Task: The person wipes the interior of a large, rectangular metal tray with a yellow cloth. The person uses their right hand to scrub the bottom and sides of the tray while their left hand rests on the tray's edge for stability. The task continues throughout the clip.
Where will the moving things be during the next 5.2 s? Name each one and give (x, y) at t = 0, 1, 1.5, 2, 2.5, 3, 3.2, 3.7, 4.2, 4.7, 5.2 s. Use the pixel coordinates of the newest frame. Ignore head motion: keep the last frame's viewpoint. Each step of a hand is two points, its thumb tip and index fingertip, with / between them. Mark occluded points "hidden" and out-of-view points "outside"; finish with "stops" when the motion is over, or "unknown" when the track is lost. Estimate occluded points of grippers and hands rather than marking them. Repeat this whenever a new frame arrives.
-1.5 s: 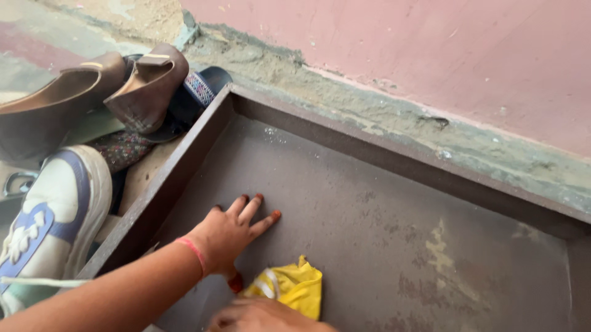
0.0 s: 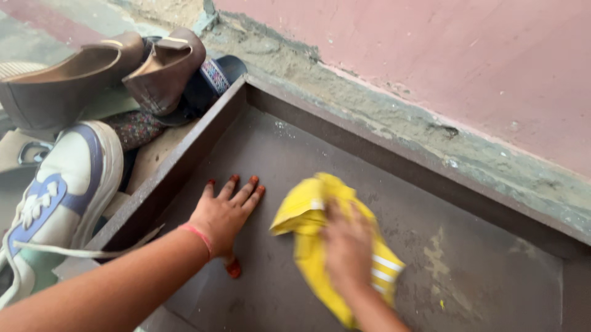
yellow cloth with white stripes: (331, 244) (366, 211) (280, 165) (398, 217) (365, 231) (325, 182) (380, 213) (347, 163) (374, 185) (337, 231) (442, 252)
left hand: (229, 275)/(261, 185) (226, 298)/(232, 214) (244, 256)/(249, 219) (235, 298)/(242, 215) (344, 268)/(353, 190) (355, 216)/(352, 164) (416, 247)/(411, 197) (337, 184)/(348, 145) (393, 223)/(397, 188) (354, 191)/(352, 194) (305, 266)/(332, 186)
right hand: (330, 232)/(334, 204) (347, 198)/(346, 181) (266, 169)/(260, 161) (385, 206)/(386, 186) (388, 221)/(403, 197) (428, 286)/(462, 266) (440, 293)/(486, 282) (361, 254)/(405, 210) (381, 255)/(403, 220) (361, 244)/(374, 194) (442, 240)/(467, 210)

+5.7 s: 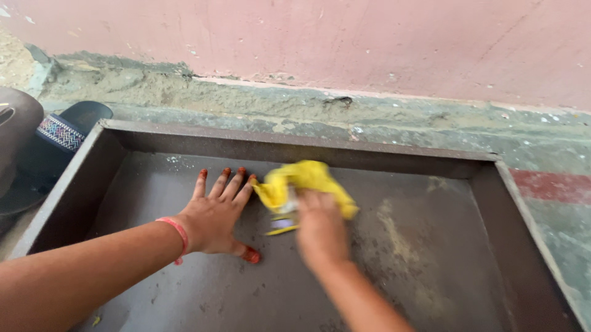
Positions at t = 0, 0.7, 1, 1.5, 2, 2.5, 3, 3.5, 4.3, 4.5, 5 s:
yellow cloth with white stripes: (303, 191) (332, 193) (358, 142) (421, 152) (295, 242) (323, 254) (406, 252) outside (331, 319) (402, 300) outside
left hand: (256, 261)/(247, 181) (267, 238)/(259, 165) (288, 173)/(297, 105) (287, 181)/(295, 108) (258, 163)/(300, 113) (294, 221)/(335, 134) (250, 302)/(315, 215) (249, 302)/(312, 214) stops
right hand: (307, 210)/(301, 195) (329, 196)/(334, 180) (361, 161)/(371, 132) (427, 160)/(436, 133) (299, 247)/(286, 230) (336, 261)/(348, 252) (413, 270)/(417, 245) outside/(408, 331) outside outside outside

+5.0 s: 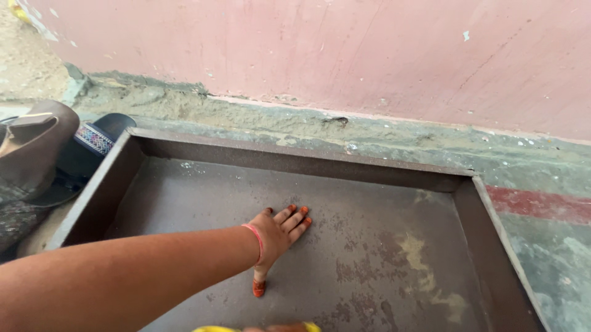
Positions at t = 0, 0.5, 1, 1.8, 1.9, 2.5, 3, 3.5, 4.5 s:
yellow cloth with white stripes: (231, 329) (383, 327) (382, 324) (334, 319) (380, 313) (339, 265) (311, 261) (361, 206) (330, 195)
left hand: (250, 297)/(308, 219) (253, 296)/(309, 221) (251, 295)/(309, 223) (253, 295)/(310, 225) (254, 296)/(310, 225) (284, 275)/(310, 197) (288, 266)/(311, 198) (292, 275)/(300, 195) (292, 273)/(290, 200)
right hand: outside outside outside (351, 325)/(327, 313) (387, 305)/(363, 288) (366, 272)/(336, 241) (303, 288)/(304, 256) (360, 217)/(363, 197) (336, 196)/(328, 182)

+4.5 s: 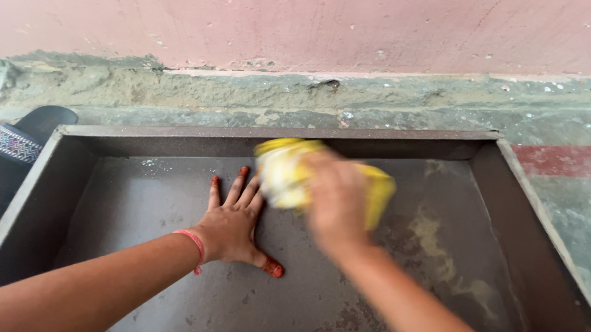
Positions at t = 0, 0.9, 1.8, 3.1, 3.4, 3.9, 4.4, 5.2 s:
yellow cloth with white stripes: (314, 180) (383, 177) (442, 181) (391, 180) (388, 209) (419, 319) (428, 196) (467, 250)
left hand: (276, 279)/(268, 189) (285, 267)/(274, 171) (304, 259)/(282, 166) (293, 297)/(298, 188) (293, 296)/(298, 188) (290, 294)/(300, 190) (278, 299)/(300, 195) (282, 313)/(312, 211)
right hand: (321, 181)/(310, 164) (412, 184)/(384, 164) (423, 190)/(414, 173) (404, 197)/(380, 163) (396, 221)/(359, 191) (450, 310)/(408, 292) (404, 206)/(405, 165) (472, 275)/(465, 233)

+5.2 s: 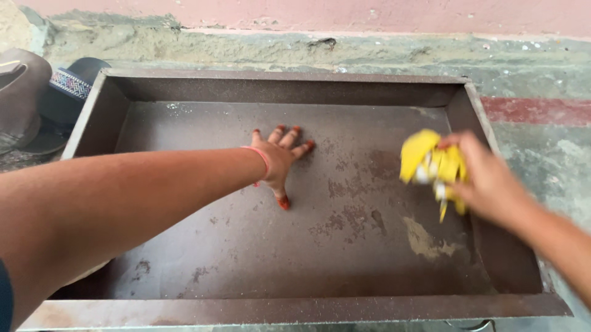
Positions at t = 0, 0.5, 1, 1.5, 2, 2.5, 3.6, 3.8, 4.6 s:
yellow cloth with white stripes: (434, 168) (371, 143) (395, 216) (375, 155) (410, 181) (338, 163) (350, 199) (383, 229) (419, 165)
left hand: (283, 212)/(310, 140) (284, 216)/(313, 140) (284, 216)/(313, 141) (285, 216)/(314, 144) (284, 215)/(313, 145) (283, 216)/(311, 144) (285, 216)/(304, 132) (285, 216)/(306, 133) (373, 100)/(390, 143)
right hand: (436, 188)/(433, 155) (383, 155)/(370, 139) (418, 221)/(390, 206) (381, 172)/(368, 152) (424, 190)/(405, 176) (355, 176)/(332, 169) (369, 210)/(342, 208) (404, 232)/(373, 232) (442, 174)/(452, 150)

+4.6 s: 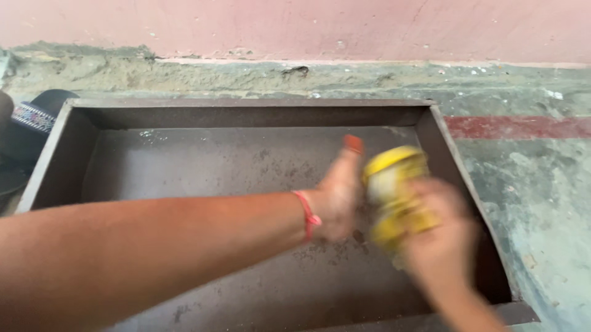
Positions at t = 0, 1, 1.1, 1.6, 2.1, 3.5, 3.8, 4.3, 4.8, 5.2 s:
yellow cloth with white stripes: (397, 198) (269, 249) (328, 219) (133, 273) (320, 160) (181, 190) (117, 229) (169, 147) (319, 144) (376, 152)
left hand: (351, 139)/(367, 175) (195, 190)/(206, 155) (194, 191)/(205, 156) (226, 110)/(211, 119) (207, 222)/(194, 160) (237, 273)/(240, 225) (245, 264)/(250, 234) (242, 251)/(246, 223) (234, 265)/(243, 231) (272, 265)/(264, 188)
right hand: (418, 206)/(425, 183) (280, 253)/(267, 247) (332, 219)/(312, 201) (169, 273)/(160, 271) (317, 163)/(316, 143) (202, 224)/(172, 209) (125, 272)/(95, 283) (171, 160)/(151, 148) (315, 152)/(305, 140) (378, 147)/(375, 133)

